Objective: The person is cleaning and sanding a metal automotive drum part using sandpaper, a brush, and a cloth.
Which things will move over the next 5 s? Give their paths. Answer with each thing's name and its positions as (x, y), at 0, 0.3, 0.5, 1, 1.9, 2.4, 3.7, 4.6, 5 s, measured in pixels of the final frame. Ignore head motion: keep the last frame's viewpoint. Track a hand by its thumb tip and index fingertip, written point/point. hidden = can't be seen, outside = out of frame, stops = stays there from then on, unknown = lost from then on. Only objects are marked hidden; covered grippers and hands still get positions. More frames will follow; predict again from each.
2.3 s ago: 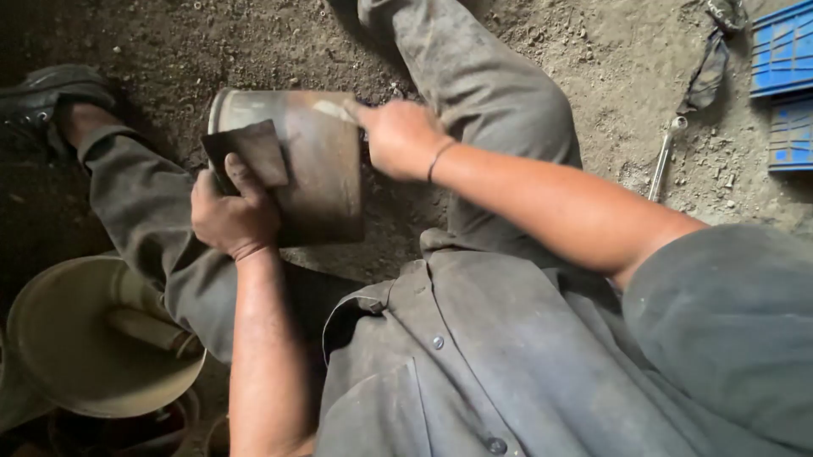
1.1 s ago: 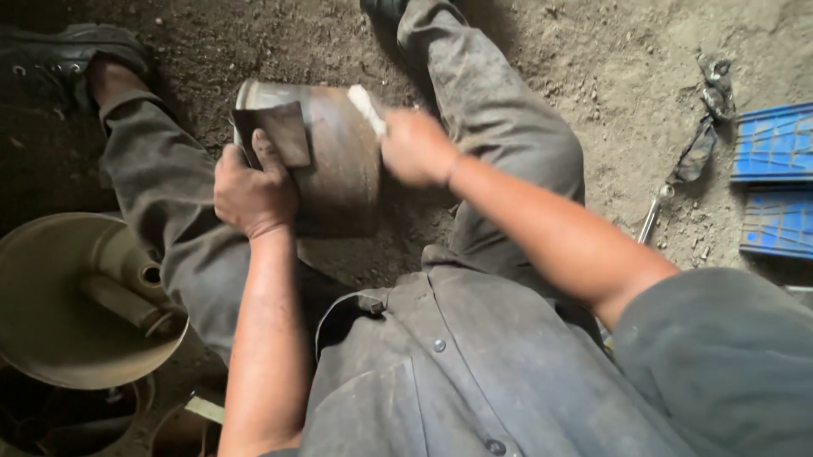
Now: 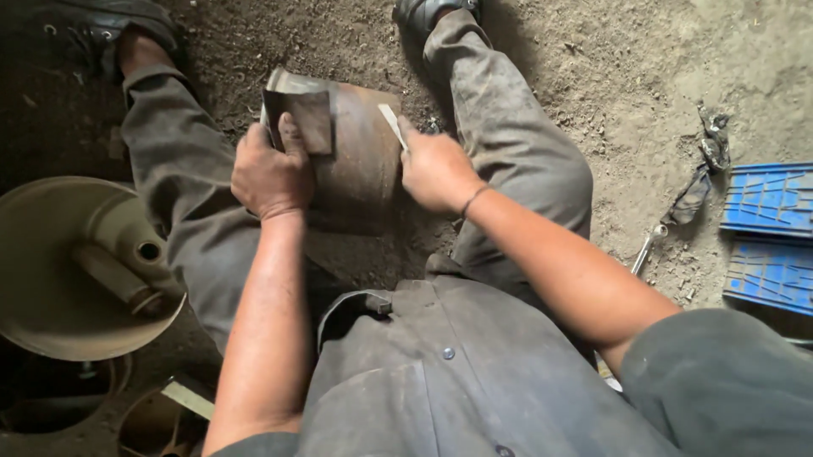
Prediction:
dark square of sandpaper: (301, 122) (300, 122) (299, 121) (300, 119) (286, 118) (284, 112) (281, 107) (272, 101) (273, 103)
thin metal scraper blade: (394, 126) (389, 125) (388, 96) (395, 100) (368, 101) (365, 134) (383, 164) (357, 136) (357, 139)
left hand: (289, 114)/(273, 136) (288, 115)/(271, 138) (288, 115)/(271, 136) (288, 112)/(271, 134) (270, 103)/(256, 123) (268, 98)/(253, 115) (266, 91)/(254, 109) (247, 82)/(255, 108) (247, 85)/(254, 109)
right hand: (407, 155)/(403, 118) (401, 146)/(398, 108) (398, 120)/(395, 103) (402, 123)/(398, 102) (388, 126)/(376, 93) (390, 179)/(380, 132) (398, 198)/(383, 156) (378, 180)/(360, 138) (358, 156)/(363, 143)

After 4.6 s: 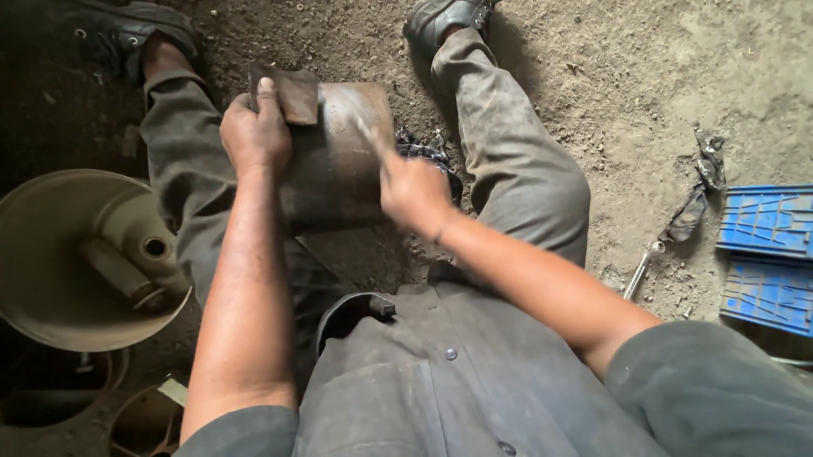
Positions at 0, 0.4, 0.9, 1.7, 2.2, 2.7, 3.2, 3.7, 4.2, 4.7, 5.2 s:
rusty metal drum: (329, 156) (330, 158) (327, 158) (329, 157) (327, 156) (326, 156) (322, 155) (323, 153) (320, 148) (323, 141) (325, 140)
dark square of sandpaper: (287, 98) (288, 99) (285, 98) (284, 97) (285, 91) (283, 85) (284, 80) (286, 76) (286, 78) (290, 79) (295, 81)
thin metal scraper blade: (367, 135) (367, 137) (362, 120) (348, 139) (362, 138) (366, 179) (362, 136) (365, 175) (363, 159) (387, 134) (378, 130)
left hand: (265, 77)/(270, 104) (265, 80)/(269, 104) (263, 79)/(269, 106) (262, 81)/(268, 111) (263, 69)/(266, 96) (263, 64)/(260, 89) (267, 62)/(260, 86) (269, 59)/(260, 85) (268, 59)/(262, 86) (276, 59)/(262, 84) (281, 66)/(268, 88)
right hand: (385, 178)/(370, 137) (367, 154)/(373, 142) (370, 154)/(357, 120) (362, 166)/(350, 134) (389, 185)/(371, 142) (381, 215)/(370, 166) (381, 188)/(375, 140) (391, 218)/(376, 168) (397, 211)/(374, 161) (414, 192)/(394, 135) (414, 178)/(381, 132)

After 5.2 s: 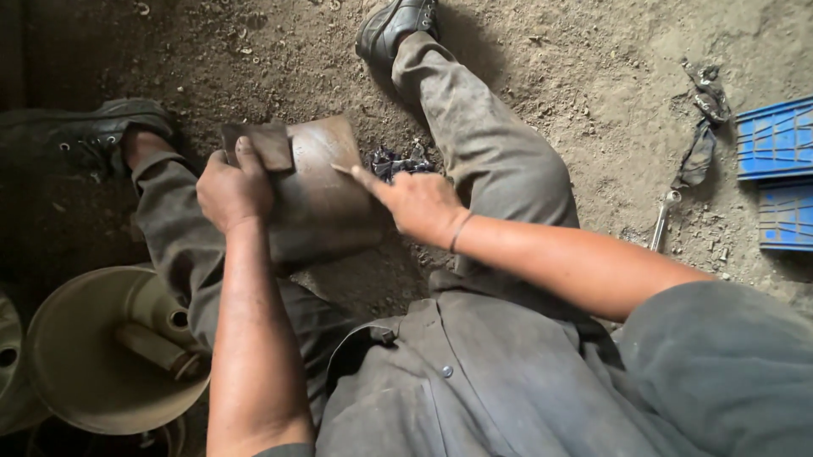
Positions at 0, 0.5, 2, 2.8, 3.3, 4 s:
thin metal scraper blade: (347, 170) (343, 154) (342, 146) (342, 155) (340, 135) (347, 180)
left hand: (242, 139)/(239, 160) (245, 142)/(239, 165) (245, 152)/(239, 176) (246, 155)/(236, 176) (243, 150)/(235, 174) (241, 129)/(224, 152)
right hand: (394, 204)/(351, 171) (392, 187)/(347, 154) (370, 180)/(333, 134) (364, 196)/(348, 146) (362, 169)/(346, 120) (388, 223)/(362, 176)

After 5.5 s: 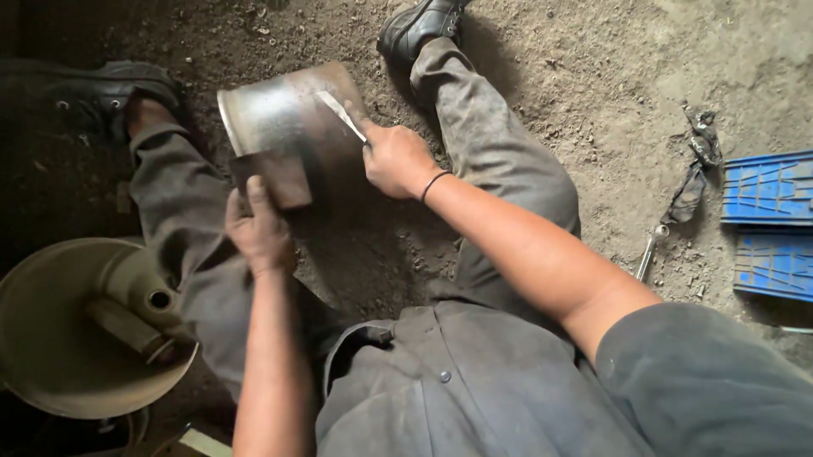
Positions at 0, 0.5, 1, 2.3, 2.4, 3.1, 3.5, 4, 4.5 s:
rusty metal drum: (302, 146) (298, 180) (303, 188) (299, 185) (302, 190) (303, 184) stops
dark square of sandpaper: (273, 182) (278, 216) (247, 150) (232, 141) (235, 149) (239, 146) (240, 141) (244, 147) (245, 147)
thin metal scraper blade: (342, 114) (339, 151) (328, 163) (302, 160) (307, 172) (311, 183) (310, 168) (309, 175) (307, 161)
left hand: (252, 179)/(265, 181) (258, 214)/(274, 224) (222, 150)/(246, 150) (208, 148)/(237, 157) (208, 146)/(237, 157) (214, 144)/(234, 162) (218, 141)/(232, 166) stops
right hand: (366, 147)/(351, 96) (363, 184)/(346, 134) (359, 207)/(350, 152) (344, 213)/(319, 162) (340, 214)/(318, 162) (356, 222)/(315, 186) (352, 217)/(316, 177) (341, 212)/(314, 171) (341, 206)/(318, 166)

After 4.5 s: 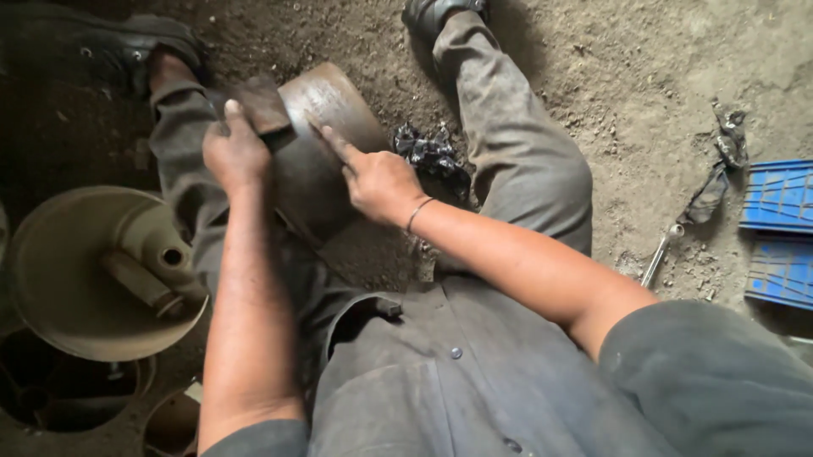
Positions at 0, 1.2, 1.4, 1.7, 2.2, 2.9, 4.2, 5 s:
rusty metal drum: (311, 151) (314, 157) (312, 164) (310, 163) (320, 176) (309, 164) (342, 183) (331, 173)
dark square of sandpaper: (253, 108) (258, 132) (259, 138) (259, 144) (274, 172) (261, 160) (316, 181) (304, 184)
thin metal scraper blade: (316, 124) (318, 143) (320, 127) (317, 123) (321, 168) (329, 106) (410, 138) (387, 125)
left hand: (231, 100)/(242, 126) (233, 126)/(243, 149) (239, 139)/(254, 161) (240, 146)/(256, 167) (254, 172)/(265, 181) (243, 164)/(257, 172) (305, 174)/(304, 175) (293, 180)/(269, 180)
right hand: (348, 174)/(327, 130) (344, 184)/(321, 138) (342, 163)/(320, 123) (339, 156)/(320, 123) (347, 201)/(320, 161) (338, 135)/(339, 124) (415, 169)/(419, 134) (397, 175)/(405, 136)

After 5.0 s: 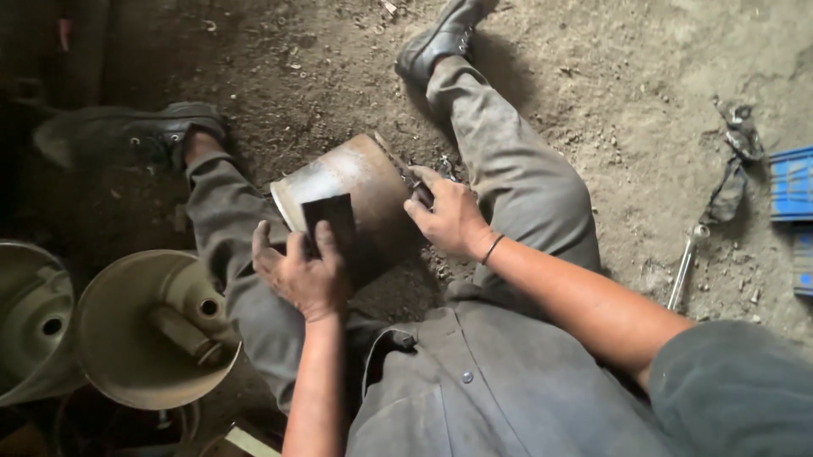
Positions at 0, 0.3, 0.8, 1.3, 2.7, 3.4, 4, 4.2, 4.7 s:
dark square of sandpaper: (329, 225) (345, 211) (341, 213) (342, 214) (366, 216) (357, 219) (312, 197) (316, 204) (301, 210)
thin metal scraper blade: (395, 161) (307, 170) (322, 162) (323, 165) (348, 167) (344, 172) (367, 192) (368, 172) (359, 198)
left hand: (319, 223)/(300, 226) (353, 223)/(339, 230) (320, 237)/(298, 230) (321, 254)/(306, 248) (383, 232)/(345, 205) (374, 236)/(341, 210) (299, 198)/(287, 206) (304, 206)/(290, 213) (292, 217)/(280, 224)
right hand: (410, 204)/(412, 169) (353, 207)/(335, 174) (353, 204)/(344, 188) (349, 203)/(352, 193) (373, 210)/(362, 201) (370, 211)/(359, 201) (404, 222)/(383, 188) (403, 207)/(378, 176) (390, 223)/(370, 189)

